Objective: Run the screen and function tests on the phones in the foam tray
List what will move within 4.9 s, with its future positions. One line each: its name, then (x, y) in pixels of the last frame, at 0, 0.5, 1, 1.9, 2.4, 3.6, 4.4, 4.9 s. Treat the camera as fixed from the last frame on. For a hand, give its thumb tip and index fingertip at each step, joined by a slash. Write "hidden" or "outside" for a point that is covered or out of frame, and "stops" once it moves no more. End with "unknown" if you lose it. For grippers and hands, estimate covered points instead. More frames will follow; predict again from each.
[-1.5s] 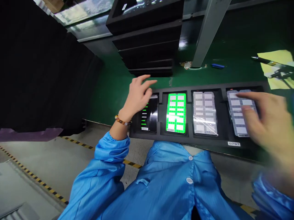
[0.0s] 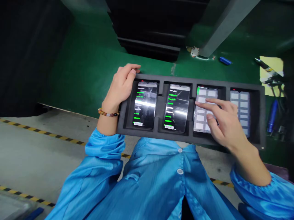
right hand: (208, 115)/(199, 106) (206, 142)/(195, 132) (223, 149)/(215, 134) (222, 112)/(216, 96) (205, 102)/(198, 88) (214, 147)/(206, 130) (212, 130)/(204, 115) (214, 123)/(207, 110)

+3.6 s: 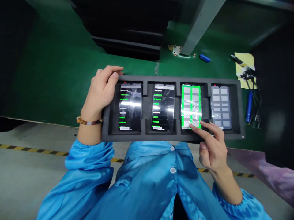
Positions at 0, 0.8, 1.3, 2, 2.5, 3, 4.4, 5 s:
black foam tray with four slots: (178, 109) (178, 109) (178, 108) (177, 109) (176, 110) (169, 110) (166, 111) (168, 111)
left hand: (116, 74)/(124, 69) (115, 75)/(123, 70) (114, 74)/(123, 71) (114, 74)/(123, 72) (114, 74)/(122, 71) (98, 71)/(109, 69) (101, 77)/(111, 71) (101, 77)/(111, 72)
right hand: (201, 142)/(191, 127) (197, 127)/(189, 113) (199, 119)/(192, 107) (196, 110)/(189, 100) (223, 103)/(215, 93) (221, 108)/(216, 96) (234, 140)/(228, 125) (229, 104)/(224, 90)

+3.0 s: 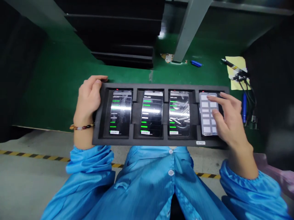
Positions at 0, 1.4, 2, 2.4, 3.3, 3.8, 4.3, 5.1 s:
right hand: (213, 111)/(208, 99) (229, 143)/(222, 128) (221, 107)/(216, 93) (206, 105)/(200, 94) (225, 147)/(214, 134) (226, 137)/(219, 121) (217, 129)/(210, 115) (222, 122)/(215, 108)

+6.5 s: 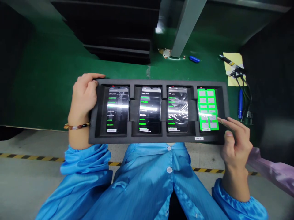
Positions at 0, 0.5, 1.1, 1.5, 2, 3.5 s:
black foam tray with four slots: (164, 111) (164, 111) (164, 111) (166, 98) (166, 102) (166, 102)
black smartphone: (117, 110) (117, 110) (118, 110) (122, 94) stops
black smartphone: (150, 111) (150, 111) (150, 111) (153, 97) stops
black smartphone with wrinkled film: (178, 110) (178, 110) (178, 110) (180, 100) stops
black smartphone: (208, 109) (208, 109) (208, 110) (209, 101) stops
left hand: (95, 82)/(105, 78) (95, 82)/(104, 78) (100, 96)/(98, 81) (104, 81)/(109, 73) (124, 95)/(133, 87) (143, 98)/(152, 90)
right hand: (226, 132)/(221, 120) (217, 135)/(211, 122) (223, 118)/(220, 103) (224, 100)/(220, 87) (209, 106)/(202, 93) (194, 102)/(184, 94)

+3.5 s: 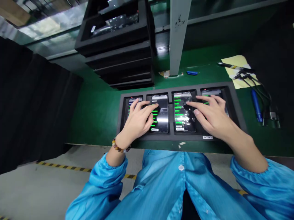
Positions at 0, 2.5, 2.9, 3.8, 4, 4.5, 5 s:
left hand: (150, 114)/(157, 106) (128, 112)/(134, 104) (129, 112)/(134, 104) (124, 116)/(130, 109) (123, 118)/(130, 113) (129, 117)/(130, 108) (142, 111)/(136, 98)

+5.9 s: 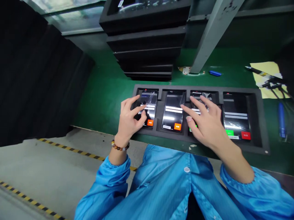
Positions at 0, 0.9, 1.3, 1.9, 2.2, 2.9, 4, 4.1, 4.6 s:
black smartphone: (173, 111) (173, 111) (173, 111) (173, 111) (173, 111) (165, 107) (171, 112) (171, 112) (167, 107)
black smartphone with wrinkled film: (201, 112) (201, 112) (201, 112) (201, 112) (201, 112) (211, 112) (205, 114) stops
black smartphone: (237, 116) (237, 116) (244, 116) (239, 117) (245, 118) stops
left hand: (143, 111)/(147, 107) (156, 109)/(149, 93) (147, 106)/(142, 92) (153, 106)/(145, 90) (186, 115)/(183, 92) (169, 104)/(164, 83) (176, 116)/(174, 105) (182, 117)/(177, 99) (172, 107)/(166, 86)
right hand: (189, 119)/(183, 108) (219, 118)/(246, 101) (234, 116)/(261, 99) (221, 111)/(244, 93) (186, 110)/(202, 87) (205, 106)/(213, 84) (224, 123)/(218, 113) stops

